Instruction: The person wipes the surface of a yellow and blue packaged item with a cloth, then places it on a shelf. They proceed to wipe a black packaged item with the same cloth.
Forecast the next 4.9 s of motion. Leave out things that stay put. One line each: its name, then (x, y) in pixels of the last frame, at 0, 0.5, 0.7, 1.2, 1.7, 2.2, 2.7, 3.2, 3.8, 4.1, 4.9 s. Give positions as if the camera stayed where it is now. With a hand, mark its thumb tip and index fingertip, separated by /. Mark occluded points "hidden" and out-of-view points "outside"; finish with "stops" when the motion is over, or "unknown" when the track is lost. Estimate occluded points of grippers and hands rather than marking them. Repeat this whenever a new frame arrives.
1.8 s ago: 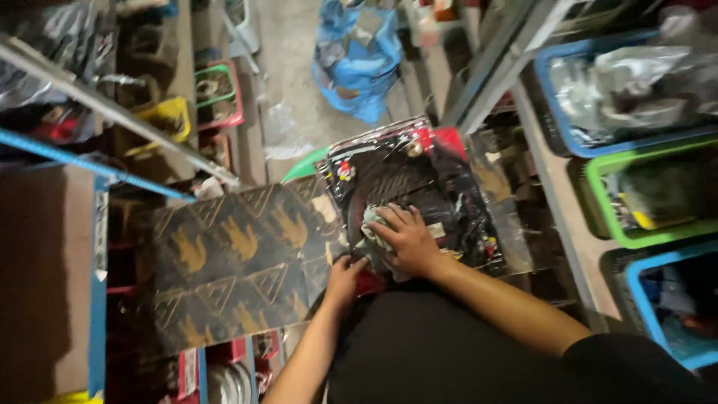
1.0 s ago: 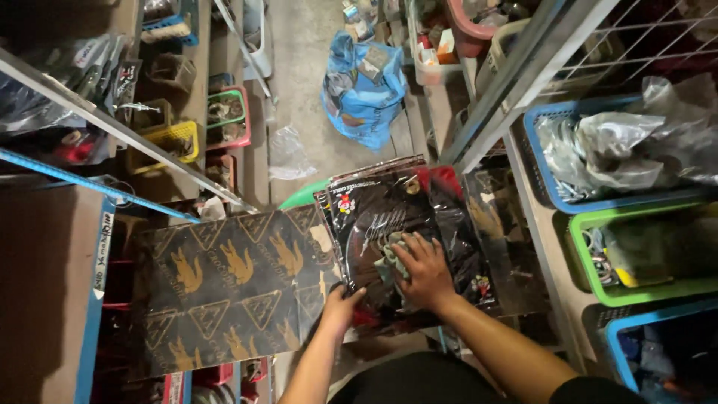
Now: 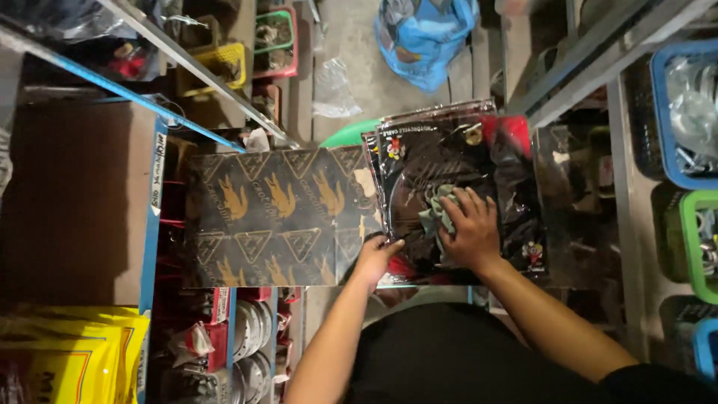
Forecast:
pale green cloth: (438, 212) (440, 211) (443, 209) (430, 206) (422, 210) (430, 206) (428, 206) (442, 147) (439, 228) (397, 199) (416, 209)
left hand: (407, 243)/(401, 243) (409, 243)/(398, 243) (407, 246)/(404, 243) (435, 240)/(435, 198) (436, 221)/(441, 207) (440, 214)/(433, 194) (445, 220)/(442, 194) (455, 156)/(440, 138) (430, 259)/(441, 212) (403, 229)/(385, 190) (438, 230)/(432, 215)
right hand: (442, 228)/(440, 198) (441, 228)/(442, 197) (444, 228)/(448, 195) (456, 194)/(468, 170) (457, 205)/(464, 179) (454, 205)/(457, 177) (463, 196)/(469, 171) (479, 194)/(475, 175) stops

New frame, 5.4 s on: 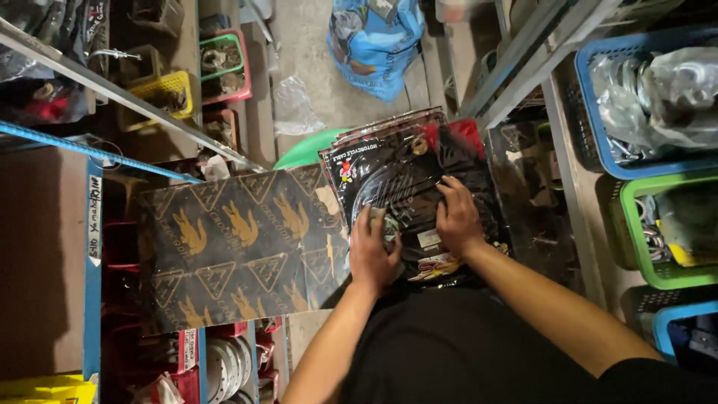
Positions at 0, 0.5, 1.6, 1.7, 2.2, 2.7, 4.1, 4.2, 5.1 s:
pale green cloth: (383, 230) (391, 254) (367, 212) (369, 214) (392, 215) (355, 174) (365, 158) (355, 163) (376, 180)
left hand: (396, 234)/(383, 208) (419, 259)/(420, 237) (382, 224)/(364, 196) (383, 227)/(363, 197) (404, 243)/(399, 212) (376, 187)/(365, 162) (384, 166)/(369, 147) (365, 169)/(347, 155) (382, 211)/(377, 175)

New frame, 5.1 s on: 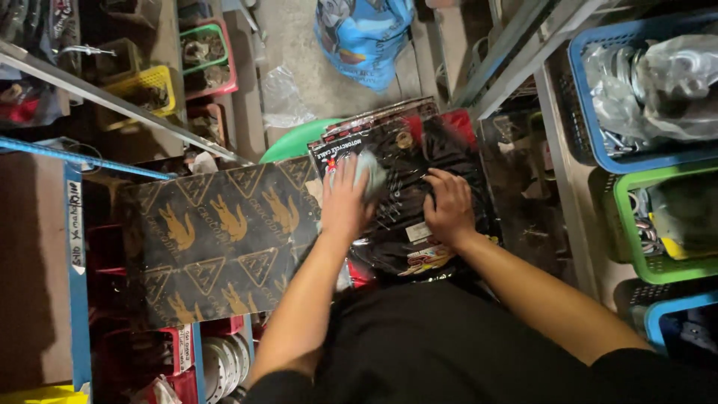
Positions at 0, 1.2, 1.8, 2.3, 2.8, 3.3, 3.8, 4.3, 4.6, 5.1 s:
pale green cloth: (366, 174) (402, 174) (378, 204) (389, 244) (402, 198) (366, 205) (405, 225) (375, 192) (391, 212) (388, 210)
left hand: (372, 206)/(367, 169) (409, 202)/(406, 172) (384, 192)/(383, 163) (384, 280)/(405, 234) (415, 225)/(407, 185) (374, 228)/(359, 190) (416, 256)/(414, 213) (391, 209)/(370, 174) (402, 228)/(383, 191) (404, 227)/(384, 191)

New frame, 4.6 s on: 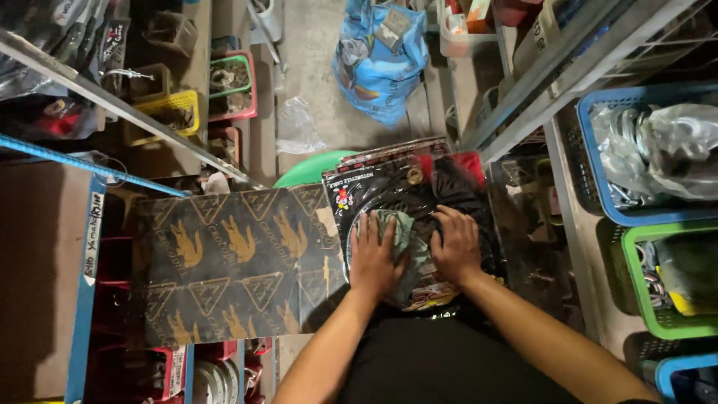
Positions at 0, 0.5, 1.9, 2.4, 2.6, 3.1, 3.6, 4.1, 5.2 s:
left hand: (408, 256)/(392, 218) (410, 255)/(393, 218) (411, 256)/(393, 220) (412, 255)/(394, 219) (412, 255)/(395, 218) (413, 254)/(395, 218) (409, 254)/(395, 213) (418, 265)/(413, 225) (417, 270)/(411, 228)

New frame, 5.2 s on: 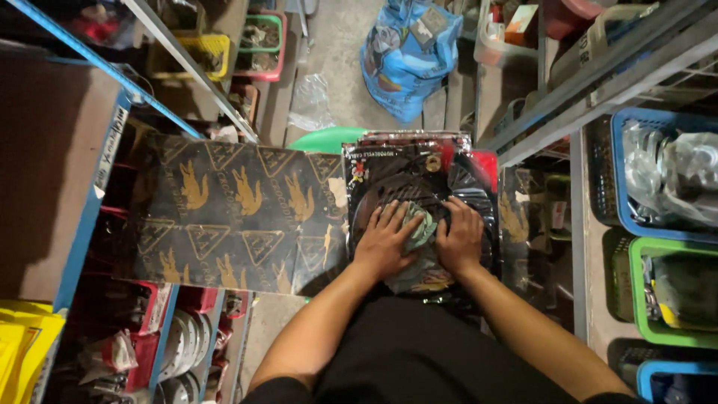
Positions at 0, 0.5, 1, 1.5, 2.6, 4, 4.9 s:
pale green cloth: (415, 229) (417, 228) (401, 218) (391, 216) (403, 232) (432, 200) (374, 264)
left hand: (416, 257)/(421, 215) (419, 254)/(424, 213) (411, 244)/(405, 204) (399, 232)/(386, 195) (396, 236)/(409, 220) (421, 226)/(437, 189) (368, 302)/(383, 257)

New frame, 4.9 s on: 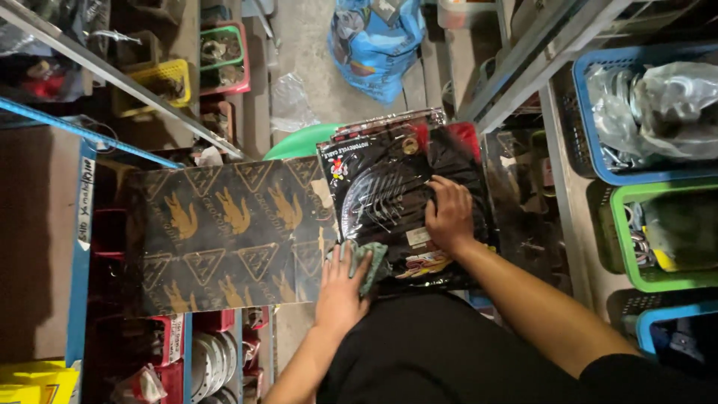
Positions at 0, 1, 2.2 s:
pale green cloth: (363, 263) (403, 234) (358, 215)
left hand: (366, 301)/(370, 254) (422, 250)/(398, 218) (367, 279)/(369, 260)
right hand: (429, 203)/(428, 183) (425, 198)/(429, 179) (366, 253)/(367, 228)

